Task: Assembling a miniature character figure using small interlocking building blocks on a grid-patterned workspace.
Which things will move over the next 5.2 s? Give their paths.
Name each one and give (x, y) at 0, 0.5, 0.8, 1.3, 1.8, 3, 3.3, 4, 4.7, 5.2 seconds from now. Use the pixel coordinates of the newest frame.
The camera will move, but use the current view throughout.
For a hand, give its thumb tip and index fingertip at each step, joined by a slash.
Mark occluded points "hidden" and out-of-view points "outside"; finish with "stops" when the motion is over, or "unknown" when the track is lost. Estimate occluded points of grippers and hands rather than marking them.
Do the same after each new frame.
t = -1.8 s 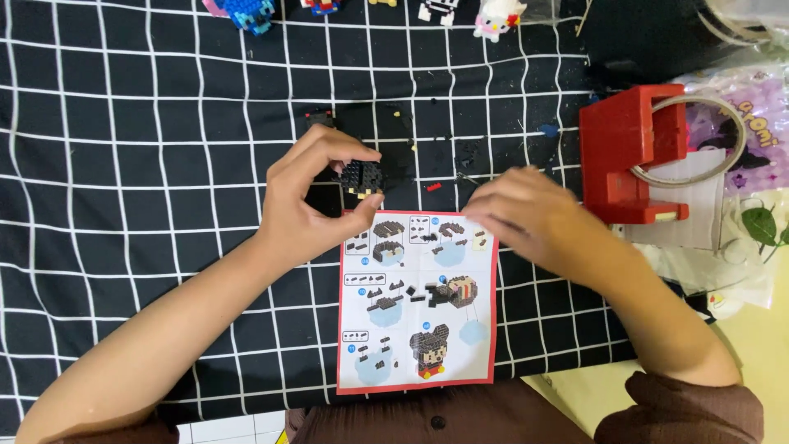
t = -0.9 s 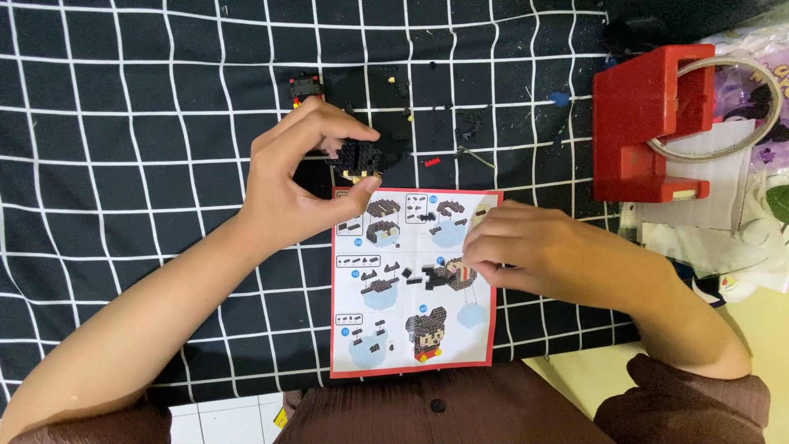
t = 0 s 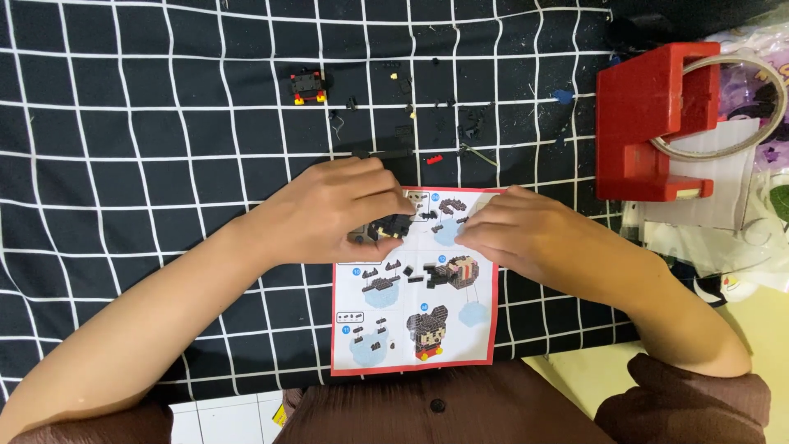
black mini-block figure head: (390, 227) (377, 181) (377, 179) (377, 182) (384, 200) (390, 222) (401, 229) (396, 229) (396, 230) (395, 224)
left hand: (406, 239)/(410, 215) (392, 201)/(395, 166) (394, 202)/(395, 165) (396, 203)/(397, 164) (399, 225)/(407, 195) (402, 244)/(408, 210) (412, 253)/(417, 215) (416, 255)/(408, 219) (417, 254)/(410, 221) (409, 238)/(409, 212)
right hand: (479, 258)/(458, 245) (475, 246)/(463, 241) (476, 242)/(473, 241) (477, 238)/(488, 240) (486, 240)/(495, 237) (491, 207)/(496, 201) (448, 234)/(442, 223) (443, 237)/(426, 230) (444, 243)/(426, 237) (439, 223)/(426, 210)

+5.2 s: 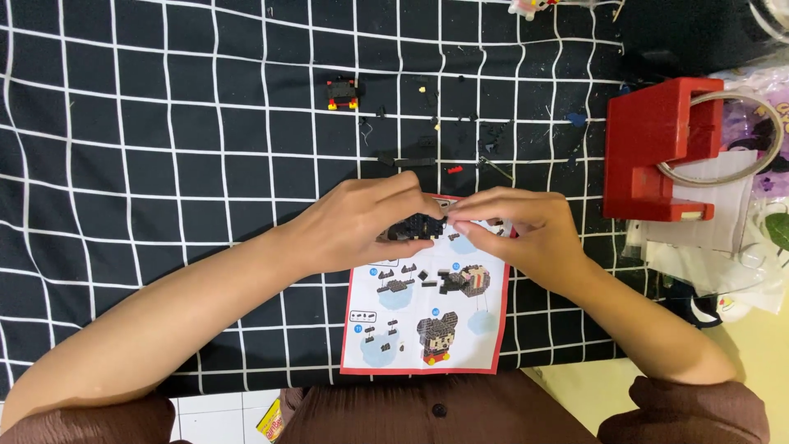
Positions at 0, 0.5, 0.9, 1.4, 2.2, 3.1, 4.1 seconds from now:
black mini-block figure head: (419, 227) (414, 199) (414, 165) (409, 166) (417, 221) (425, 220) (430, 226)
left hand: (431, 242)/(434, 216) (425, 218)/(439, 181) (417, 175)/(437, 151) (420, 184)/(426, 142) (415, 242)/(425, 242) (428, 234)/(436, 224) (430, 246)/(434, 225)
right hand: (460, 229)/(449, 216) (457, 218)/(446, 214) (464, 226)/(456, 226) (428, 210)/(416, 192) (460, 229)/(451, 233) (473, 238)/(463, 235) (458, 230)/(446, 224)

